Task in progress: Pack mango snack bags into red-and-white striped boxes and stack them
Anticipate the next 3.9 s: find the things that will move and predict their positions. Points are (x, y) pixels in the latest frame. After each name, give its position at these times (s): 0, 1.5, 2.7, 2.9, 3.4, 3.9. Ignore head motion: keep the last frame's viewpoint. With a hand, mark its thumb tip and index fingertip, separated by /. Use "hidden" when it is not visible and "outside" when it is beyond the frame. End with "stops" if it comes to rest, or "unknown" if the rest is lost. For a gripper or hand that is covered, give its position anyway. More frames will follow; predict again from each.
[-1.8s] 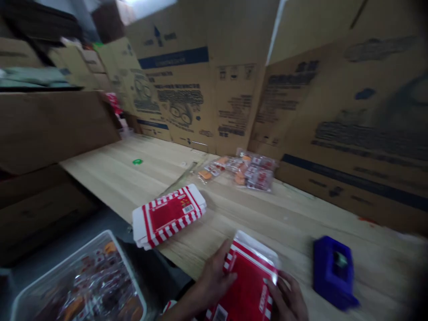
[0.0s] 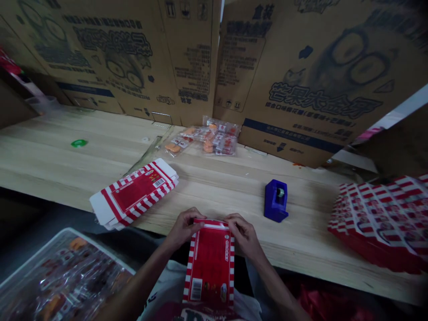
red-and-white striped box: (211, 263) (210, 260) (214, 263) (215, 265) (218, 270) (216, 270)
left hand: (206, 222)/(206, 224) (210, 219)/(208, 222) (217, 222)/(215, 224) (218, 223)/(217, 225) (221, 228)/(219, 229) (218, 228)/(217, 230)
right hand: (230, 222)/(224, 225) (253, 218)/(254, 210) (281, 220)/(278, 224) (279, 216)/(279, 220) (224, 236)/(230, 232) (220, 233)/(229, 228)

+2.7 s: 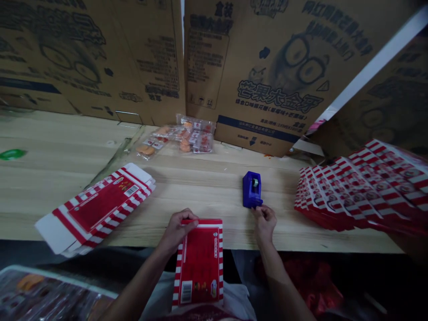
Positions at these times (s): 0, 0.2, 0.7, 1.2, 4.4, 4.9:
red-and-white striped box: (199, 264) (201, 266) (203, 270) (202, 270) outside outside
red-and-white striped box: (97, 208) (97, 208) (97, 208) (97, 208) (97, 208) (131, 201)
right hand: (257, 208)/(256, 212) (255, 206)/(255, 209) (206, 235)/(212, 230) (202, 233)/(211, 226) (349, 201)/(351, 191) (226, 215)/(227, 204)

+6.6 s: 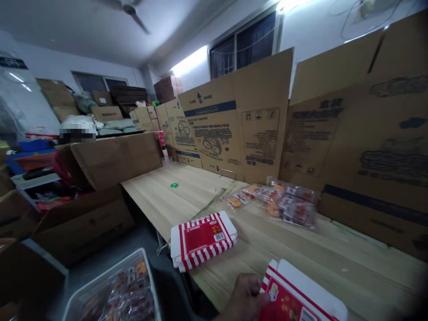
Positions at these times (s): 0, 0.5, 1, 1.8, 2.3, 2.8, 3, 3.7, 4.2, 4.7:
red-and-white striped box: (298, 300) (292, 302) outside outside outside outside outside (266, 314) outside outside
left hand: (275, 298)/(269, 296) (276, 305)/(280, 283) (270, 286)/(264, 284) (271, 306)/(273, 304) (272, 304)/(273, 302) (270, 316)/(271, 319) (274, 317)/(276, 310) (260, 268)/(258, 264) (278, 296)/(275, 301) (276, 297)/(274, 302)

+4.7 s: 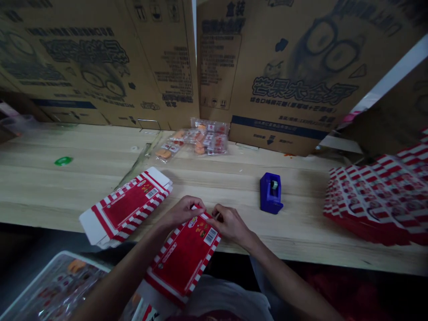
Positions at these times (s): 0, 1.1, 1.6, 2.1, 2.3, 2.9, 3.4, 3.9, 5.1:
red-and-white striped box: (183, 256) (196, 229) (196, 228) (195, 228) (195, 228) (174, 225) (179, 226) (182, 228) (201, 255)
clear mango snack bag: (168, 149) (168, 149) (159, 143) (147, 134) (168, 136) (232, 212) (224, 206) hidden hidden
left hand: (205, 211)/(205, 214) (188, 232)/(186, 212) unknown
right hand: (208, 220)/(211, 218) (190, 193)/(192, 194) unknown

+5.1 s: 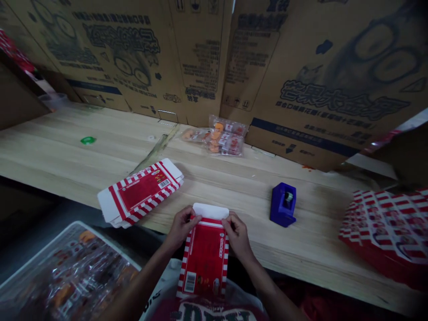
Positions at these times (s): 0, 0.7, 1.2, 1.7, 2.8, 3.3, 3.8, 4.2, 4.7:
red-and-white striped box: (205, 253) (198, 259) (197, 256) (198, 261) (213, 257) (214, 259) (213, 262) (212, 267) (211, 266)
left hand: (201, 216)/(193, 222) (195, 219)/(195, 224) (192, 214)/(195, 220) (199, 228)/(200, 222) (209, 221)/(206, 226) (210, 220)/(208, 224) (215, 221)/(213, 226) (221, 223)/(219, 225) (215, 225)/(216, 228)
right hand: (223, 220)/(227, 230) (216, 221)/(215, 223) (217, 215)/(218, 221) (217, 225)/(217, 226) (290, 208)/(289, 213) (286, 223)/(281, 226) (245, 221)/(246, 225) (222, 226)/(227, 226) (218, 226)/(224, 227)

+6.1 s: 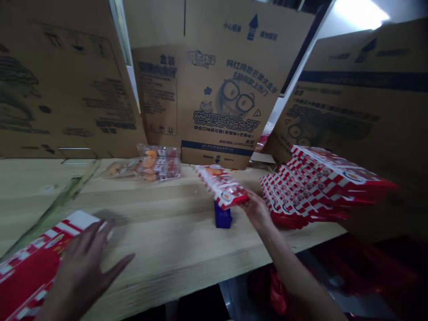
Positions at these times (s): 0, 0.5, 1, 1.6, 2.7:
red-and-white striped box: (221, 185) (225, 190) (229, 194) stops
red-and-white striped box: (40, 267) (16, 290) (31, 281) (119, 252) (143, 268)
left hand: (125, 251)/(112, 223) (47, 280)/(38, 253) (42, 285)/(30, 247) (123, 273)/(94, 241) (130, 259)/(137, 252)

